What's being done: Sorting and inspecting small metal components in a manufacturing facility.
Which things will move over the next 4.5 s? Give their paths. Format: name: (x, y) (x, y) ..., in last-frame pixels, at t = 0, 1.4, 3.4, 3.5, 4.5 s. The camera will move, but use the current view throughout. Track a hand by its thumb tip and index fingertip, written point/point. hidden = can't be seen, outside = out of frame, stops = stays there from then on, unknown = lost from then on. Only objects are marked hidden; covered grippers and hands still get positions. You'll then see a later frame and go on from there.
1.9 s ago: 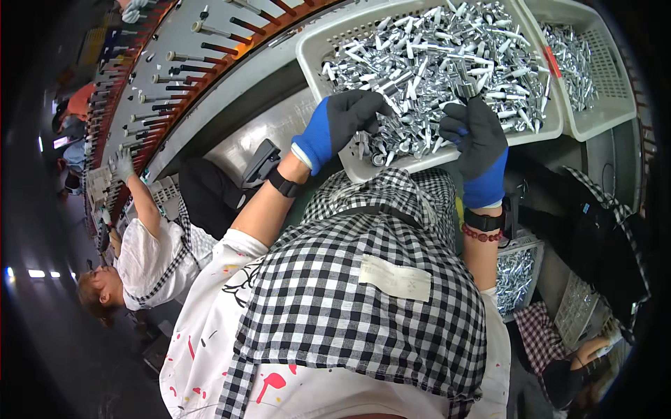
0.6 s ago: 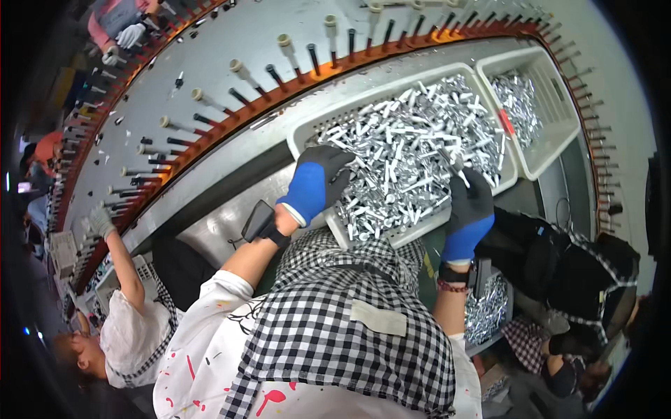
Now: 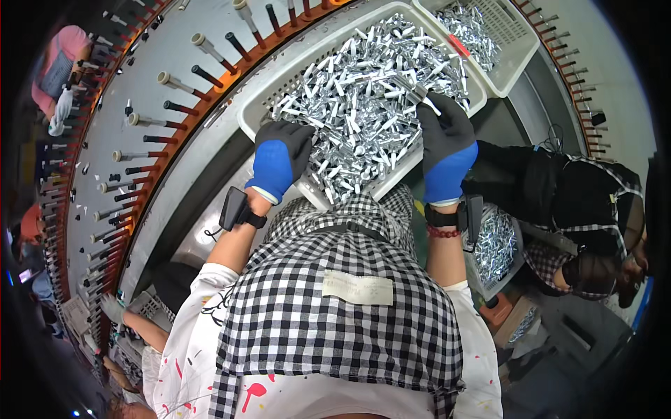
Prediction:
silver component with white tip: (417, 94) (475, 88) (519, 238) (525, 250) hidden
left hand: (310, 140)/(313, 130) outside outside outside (261, 93)/(270, 80)
right hand: (422, 106)/(429, 95) (466, 99)/(479, 99) (517, 242)/(528, 240) (523, 249)/(535, 247) (386, 122)/(396, 108)

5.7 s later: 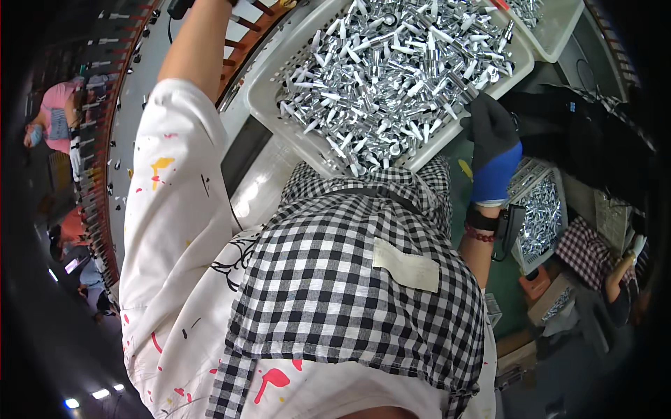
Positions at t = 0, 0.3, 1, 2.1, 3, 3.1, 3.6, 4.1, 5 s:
silver component with white tip: hidden hidden hidden (439, 80) (348, 158) (347, 161) (389, 80) (377, 54) (538, 201)
silver component with white tip: hidden hidden hidden hidden hidden hidden (354, 90) (334, 75) hidden
left hand: outside outside (336, 75)/(339, 48) (354, 95)/(351, 91) (345, 86)/(328, 85) (343, 89)/(328, 85) (362, 98)/(359, 100) (346, 86)/(351, 75) (424, 121)/(442, 107)
right hand: (477, 105)/(477, 98) (473, 70)/(475, 47) (405, 63)/(384, 56) (440, 111)/(448, 98) (373, 178)/(358, 156) (369, 177)/(349, 149) (388, 107)/(391, 83) (385, 80)/(388, 55) (538, 211)/(539, 210)

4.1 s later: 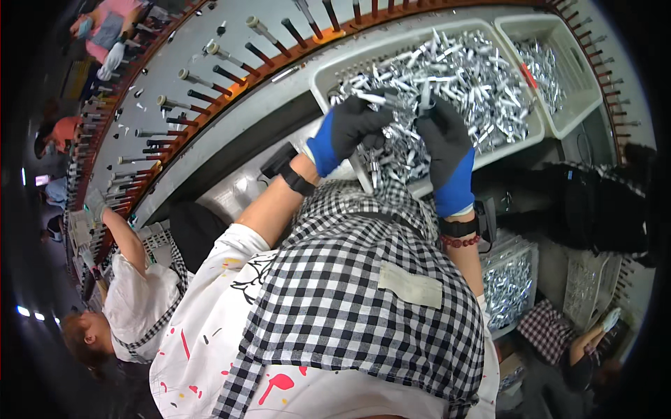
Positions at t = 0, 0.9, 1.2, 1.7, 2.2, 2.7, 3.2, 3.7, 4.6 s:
silver component with white tip: (426, 97) (517, 274) hidden hidden hidden hidden hidden hidden hidden
left hand: (390, 115)/(394, 108) (442, 172)/(462, 164) (404, 170)/(413, 160) (393, 163)/(386, 158) (398, 164)/(405, 157) (399, 170)/(405, 162) (396, 167)/(405, 161) (426, 162)/(435, 115) (457, 132)/(465, 139)
right hand: (425, 122)/(433, 102) (515, 283)/(515, 284) (542, 265)/(554, 260) (465, 150)/(480, 143) (468, 155)/(476, 147) (552, 298)/(565, 299) (490, 141)/(493, 128) (499, 140)/(493, 149) (488, 159)/(475, 164)

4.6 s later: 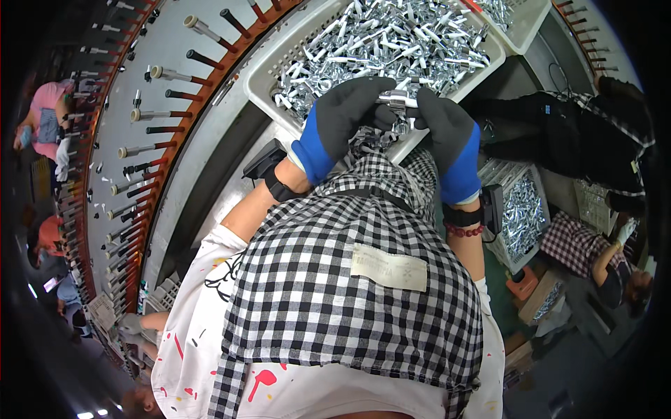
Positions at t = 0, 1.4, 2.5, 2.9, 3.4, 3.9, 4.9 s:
silver component with white tip: (398, 101) (413, 81) (483, 84) (463, 117) hidden hidden hidden
left hand: (373, 86)/(391, 87) (327, 96)/(336, 78) outside outside outside (269, 8)/(307, 2) (326, 105)/(317, 96)
right hand: (421, 97)/(413, 106) (432, 90)/(430, 79) (484, 98)/(487, 95) (480, 155)/(481, 149) (548, 230)/(556, 228) (400, 100)/(400, 82) (398, 132)/(406, 138)

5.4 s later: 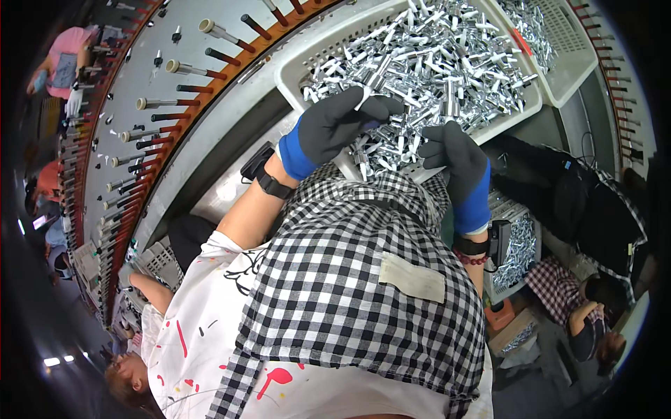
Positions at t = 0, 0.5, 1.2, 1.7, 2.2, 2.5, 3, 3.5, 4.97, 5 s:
left hand: (366, 121)/(384, 105) (334, 82)/(332, 74) (316, 89)/(320, 83) (287, 106)/(291, 98) (329, 103)/(315, 83) (331, 110)/(319, 84) (327, 115)/(312, 91) (327, 116)/(314, 93) (341, 115)/(327, 92) (343, 114)/(329, 90)
right hand: (454, 127)/(430, 134) (471, 119)/(475, 103) (379, 141)/(371, 128) (442, 66)/(437, 60) (328, 102)/(322, 95) (373, 110)/(363, 101) (447, 60)/(440, 50) (373, 156)/(355, 135) (392, 155)/(398, 157) (392, 159)/(397, 160)

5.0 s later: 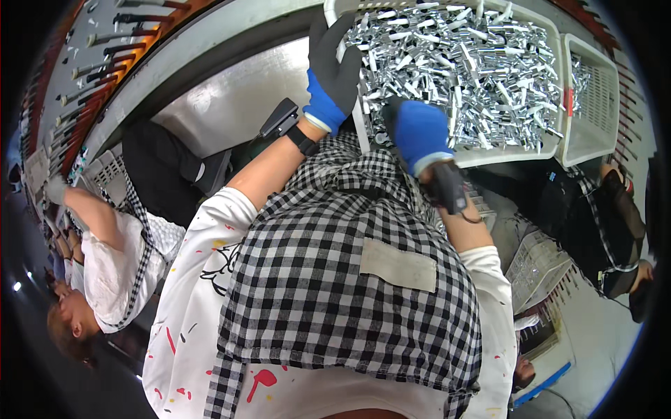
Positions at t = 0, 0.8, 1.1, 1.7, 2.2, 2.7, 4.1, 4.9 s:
left hand: (360, 50)/(354, 19) (400, 114)/(408, 95) (402, 73)/(409, 63) (414, 96)/(429, 80) (386, 81)/(402, 74) (376, 74)/(393, 69) (386, 86)/(407, 82) (330, 15)/(347, 6)
right hand: (392, 113)/(396, 116) (394, 117)/(404, 99) (452, 126)/(454, 110) (460, 133)/(449, 118) (479, 261)/(482, 255) (407, 141)/(412, 122) (416, 67)/(410, 52) (504, 75)/(506, 59)

